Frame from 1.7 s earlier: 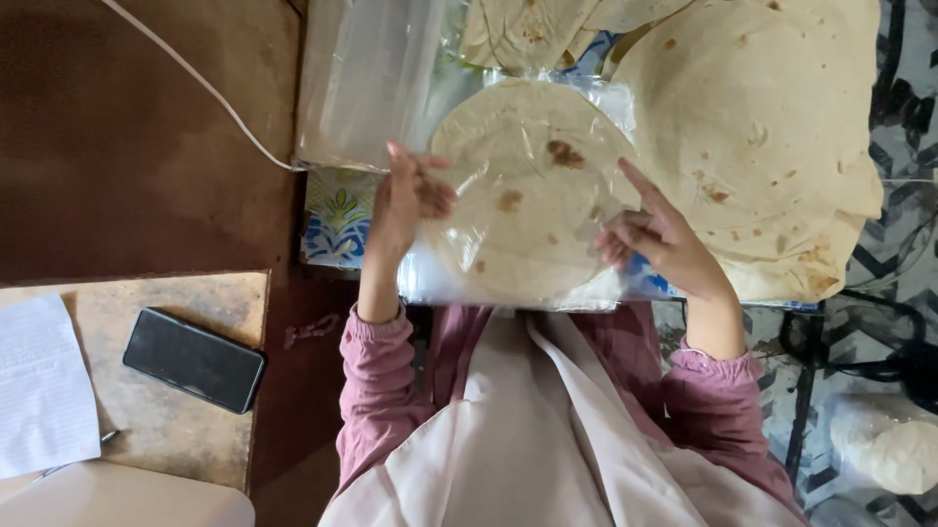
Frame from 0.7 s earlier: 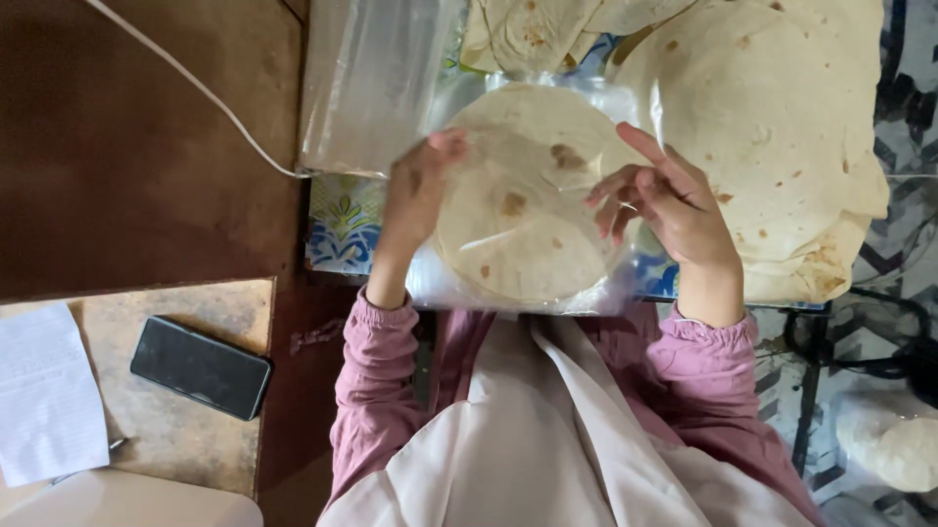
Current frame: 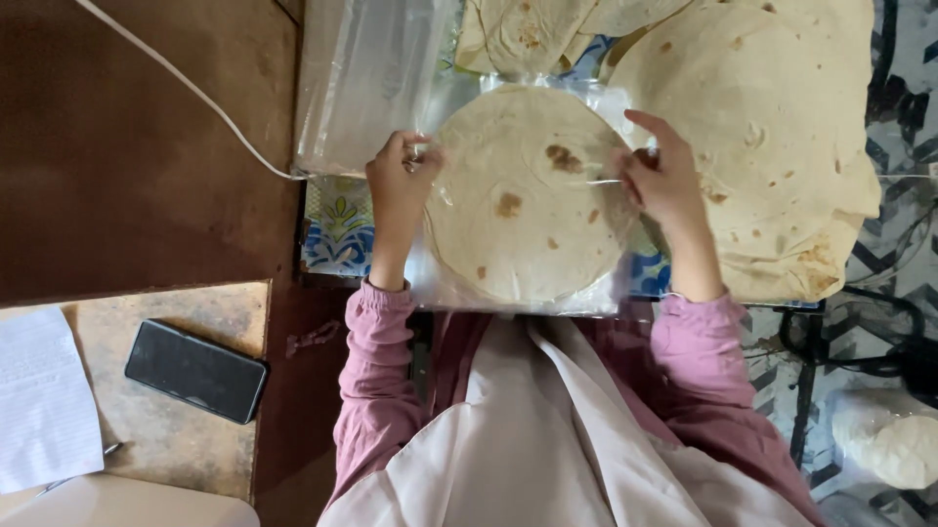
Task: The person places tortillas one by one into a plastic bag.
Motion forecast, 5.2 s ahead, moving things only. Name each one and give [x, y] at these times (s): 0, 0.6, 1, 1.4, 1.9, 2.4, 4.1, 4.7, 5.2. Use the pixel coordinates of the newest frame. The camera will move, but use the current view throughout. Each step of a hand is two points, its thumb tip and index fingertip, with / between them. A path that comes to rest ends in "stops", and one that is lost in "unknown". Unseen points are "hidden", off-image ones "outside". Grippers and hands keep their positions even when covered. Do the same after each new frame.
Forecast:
plain pale tortilla: [752, 127] [752, 127] [752, 127] [752, 127] [752, 127] [757, 141] [667, 405] [509, 189] [508, 190]
left hand: [447, 151]/[426, 134] [420, 143]/[412, 147] [496, 198]/[497, 171] [561, 257]/[563, 186] [564, 254]/[563, 186] [561, 259]/[561, 187] [570, 385]/[600, 267] [437, 170]/[423, 154] [443, 211]/[402, 165]
right hand: [616, 153]/[621, 117] [627, 146]/[645, 125] [702, 129]/[735, 82] [767, 71]/[783, 49] [716, 166]/[747, 115] [665, 226]/[670, 210] unknown

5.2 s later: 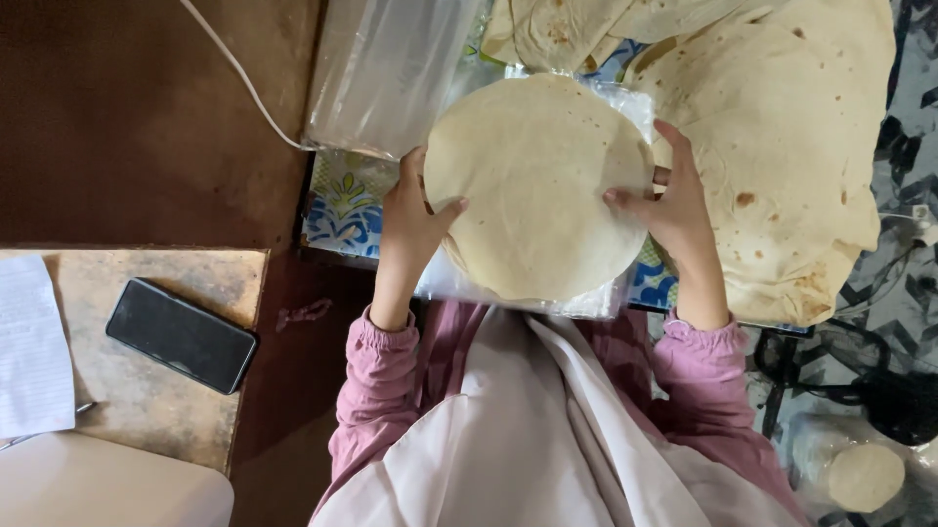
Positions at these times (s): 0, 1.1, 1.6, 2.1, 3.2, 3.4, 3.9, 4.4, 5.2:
clear plastic sheet: hidden [424, 98] [577, 323] [549, 255] [539, 186] stops
left hand: [465, 201]/[428, 150] [475, 151]/[477, 138] [557, 358]/[564, 254] [452, 148]/[463, 147] [435, 138]/[429, 131] [432, 141]/[413, 124] [433, 201]/[415, 164] [437, 217]/[416, 175] [547, 218]/[527, 144]
right hand: [609, 199]/[649, 130] [535, 236]/[560, 161] [634, 312]/[616, 297] [653, 203]/[657, 170] [661, 106]/[671, 82] [665, 129]/[680, 103] [644, 217]/[686, 167] [637, 245]/[666, 201] [586, 225]/[622, 168]

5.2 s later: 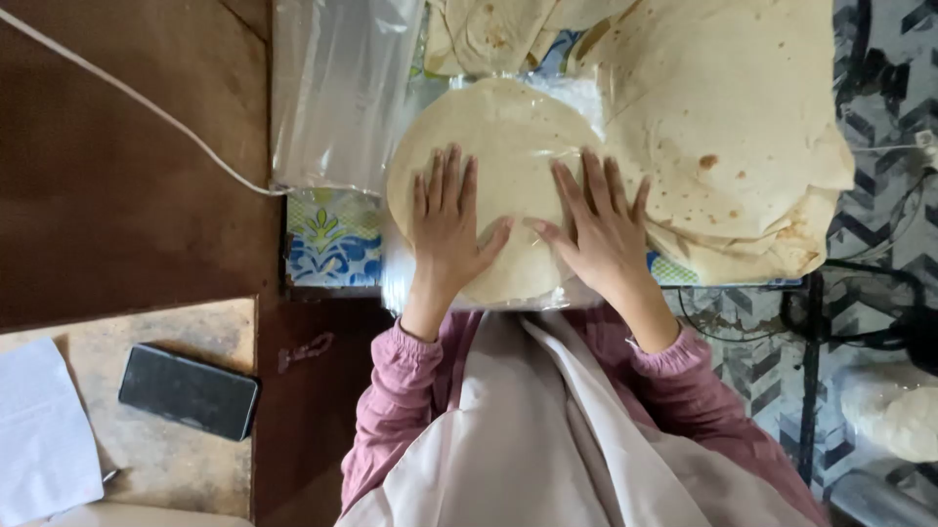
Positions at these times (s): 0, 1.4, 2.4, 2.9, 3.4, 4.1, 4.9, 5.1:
wrinkled brown-spotted tortilla: [711, 107] [711, 107] [708, 134] [678, 243] [868, 335] [504, 197] [511, 189] [507, 189]
left hand: [503, 217]/[466, 151] [514, 222]/[483, 157] [511, 222]/[479, 158] [507, 221]/[477, 159] [526, 252]/[491, 174] [431, 200]/[428, 189] [449, 230]/[399, 178] [443, 237]/[397, 185]
right hand: [546, 217]/[569, 155] [739, 101]/[754, 74] [708, 116]/[730, 78] [716, 254]/[709, 250] [899, 316]/[891, 329] [603, 148]/[600, 142] [586, 177]/[611, 94] [591, 186]/[605, 101]

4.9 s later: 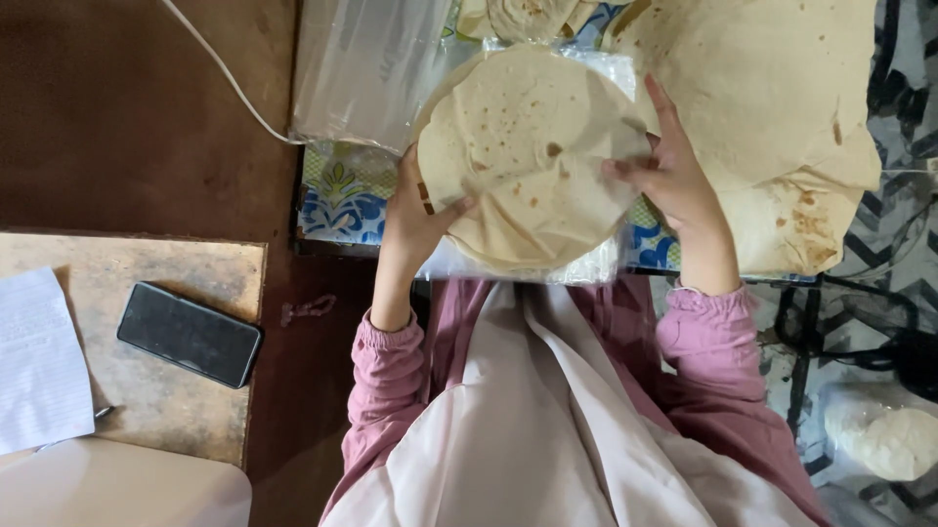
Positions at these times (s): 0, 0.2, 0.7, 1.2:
left hand: [471, 197]/[425, 138] [464, 204]/[422, 145] [458, 205]/[420, 160] [422, 150]/[381, 113]
right hand: [617, 156]/[654, 72] [620, 167]/[646, 78] [625, 166]/[614, 120] [508, 203]/[522, 136]

